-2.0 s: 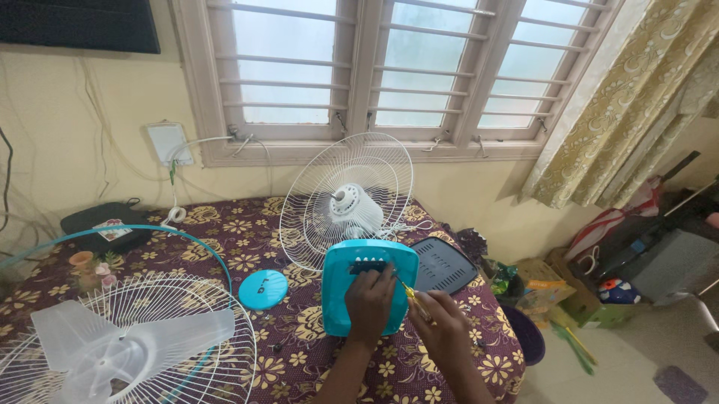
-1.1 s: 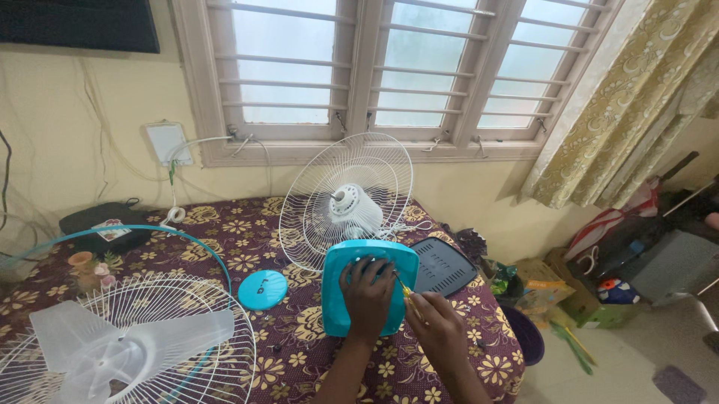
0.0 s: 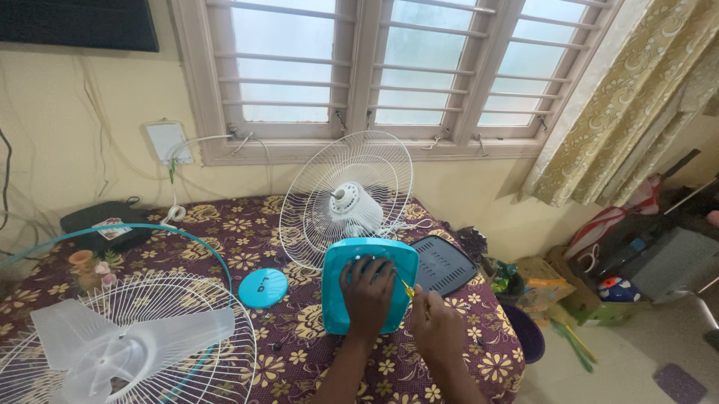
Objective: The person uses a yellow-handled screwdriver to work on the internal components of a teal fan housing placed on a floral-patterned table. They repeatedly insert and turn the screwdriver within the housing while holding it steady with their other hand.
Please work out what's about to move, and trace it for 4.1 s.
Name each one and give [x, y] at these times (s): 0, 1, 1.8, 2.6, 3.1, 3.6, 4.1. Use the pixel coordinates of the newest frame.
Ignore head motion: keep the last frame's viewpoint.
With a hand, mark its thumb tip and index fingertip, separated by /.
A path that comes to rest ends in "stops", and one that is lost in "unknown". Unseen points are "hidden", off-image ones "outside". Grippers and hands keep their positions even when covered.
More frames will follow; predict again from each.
yellow-handled screwdriver: [411, 293] [427, 289] [412, 300] [407, 300] [408, 297] [411, 289] [421, 291]
left hand: [393, 274]/[390, 263] [378, 282]/[400, 281] [381, 276]/[398, 269] [379, 276]/[395, 270] [382, 274]/[394, 268] [372, 274]/[392, 269] [384, 278]/[399, 274]
right hand: [417, 291]/[422, 311] [428, 301]/[433, 294] [410, 311]/[415, 293] [403, 311]/[408, 293] [402, 296]/[417, 309] [417, 283]/[432, 314] [424, 302]/[430, 296]

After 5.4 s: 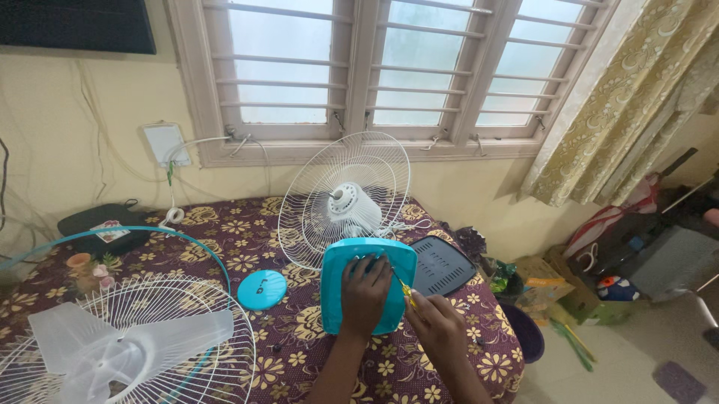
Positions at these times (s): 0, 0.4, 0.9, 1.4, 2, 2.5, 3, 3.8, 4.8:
right hand: [407, 306]/[413, 292] [403, 304]/[408, 292] [398, 306]/[405, 294] [407, 290]/[424, 318] [401, 300]/[408, 296] [403, 295]/[409, 302] [418, 288]/[415, 277] [418, 305]/[423, 295] [398, 307]/[401, 292]

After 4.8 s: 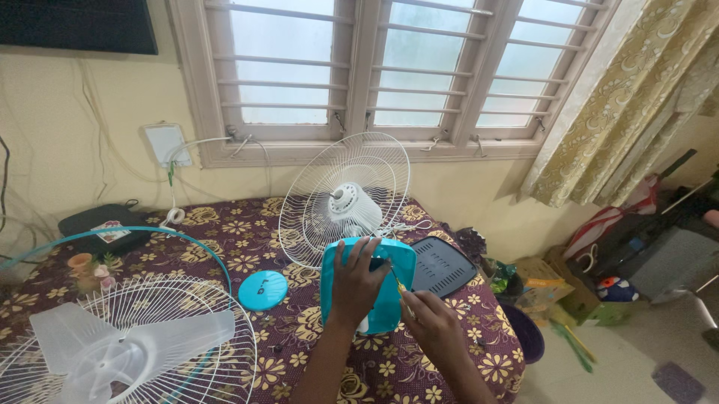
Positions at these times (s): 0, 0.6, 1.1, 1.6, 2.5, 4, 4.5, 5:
right hand: [400, 308]/[403, 293] [398, 294]/[411, 316] [422, 288]/[415, 287] [401, 304]/[405, 287] [402, 291]/[417, 314] [398, 303]/[403, 293] [401, 302]/[405, 291] [395, 302]/[399, 285]

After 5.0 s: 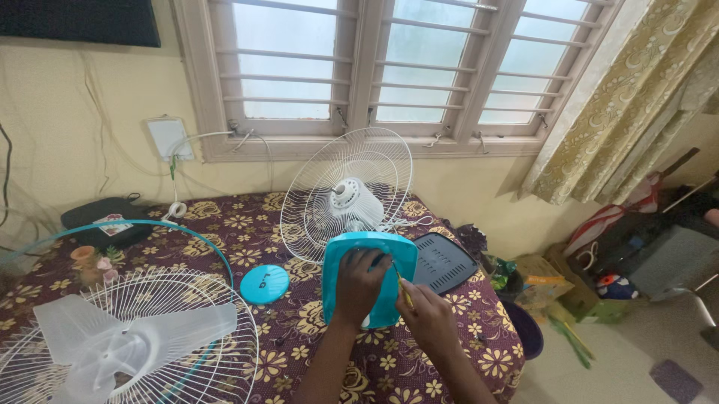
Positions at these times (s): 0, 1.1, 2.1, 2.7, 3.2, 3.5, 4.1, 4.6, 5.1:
yellow-handled screwdriver: [404, 290] [423, 289] [412, 291] [407, 288] [405, 292] [410, 288] [415, 292] [405, 290] [402, 286]
right hand: [396, 297]/[401, 280] [439, 289]/[425, 288] [408, 299]/[412, 284] [404, 305]/[407, 288] [396, 296]/[399, 280] [412, 288]/[408, 278] [426, 297]/[418, 292] [404, 310]/[404, 295] [403, 308]/[400, 291]

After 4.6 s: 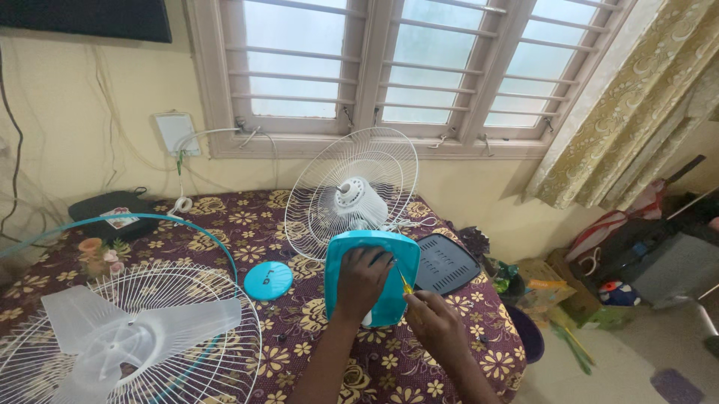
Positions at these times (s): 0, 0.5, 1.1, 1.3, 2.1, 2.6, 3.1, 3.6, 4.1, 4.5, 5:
yellow-handled screwdriver: [408, 290] [405, 286] [412, 288] [414, 281] [410, 286] [414, 290] [426, 285] [413, 284] [412, 284] stops
right hand: [407, 309]/[407, 294] [406, 307]/[404, 290] [404, 290]/[409, 281] [413, 287]/[419, 278] [408, 278]/[403, 292] [418, 279]/[406, 282] [418, 288]/[426, 276] [412, 292]/[413, 274] [409, 291]/[413, 273] [407, 286]/[413, 274] [404, 279]/[411, 291]

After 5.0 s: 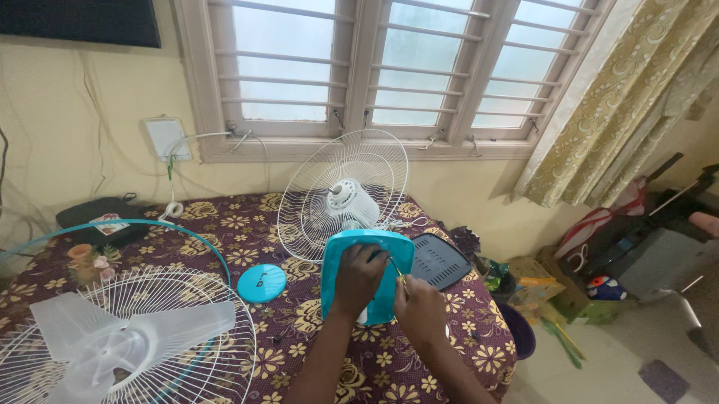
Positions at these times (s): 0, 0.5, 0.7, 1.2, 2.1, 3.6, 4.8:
yellow-handled screwdriver: [402, 281] [402, 278] [401, 280] [403, 284] [418, 293] [400, 291] [425, 290]
right hand: [399, 279]/[405, 290] [402, 275]/[398, 287] [403, 280]/[392, 289] [409, 279]/[401, 285] [410, 300]/[414, 291] [390, 294]/[398, 293] [424, 291]/[424, 292]

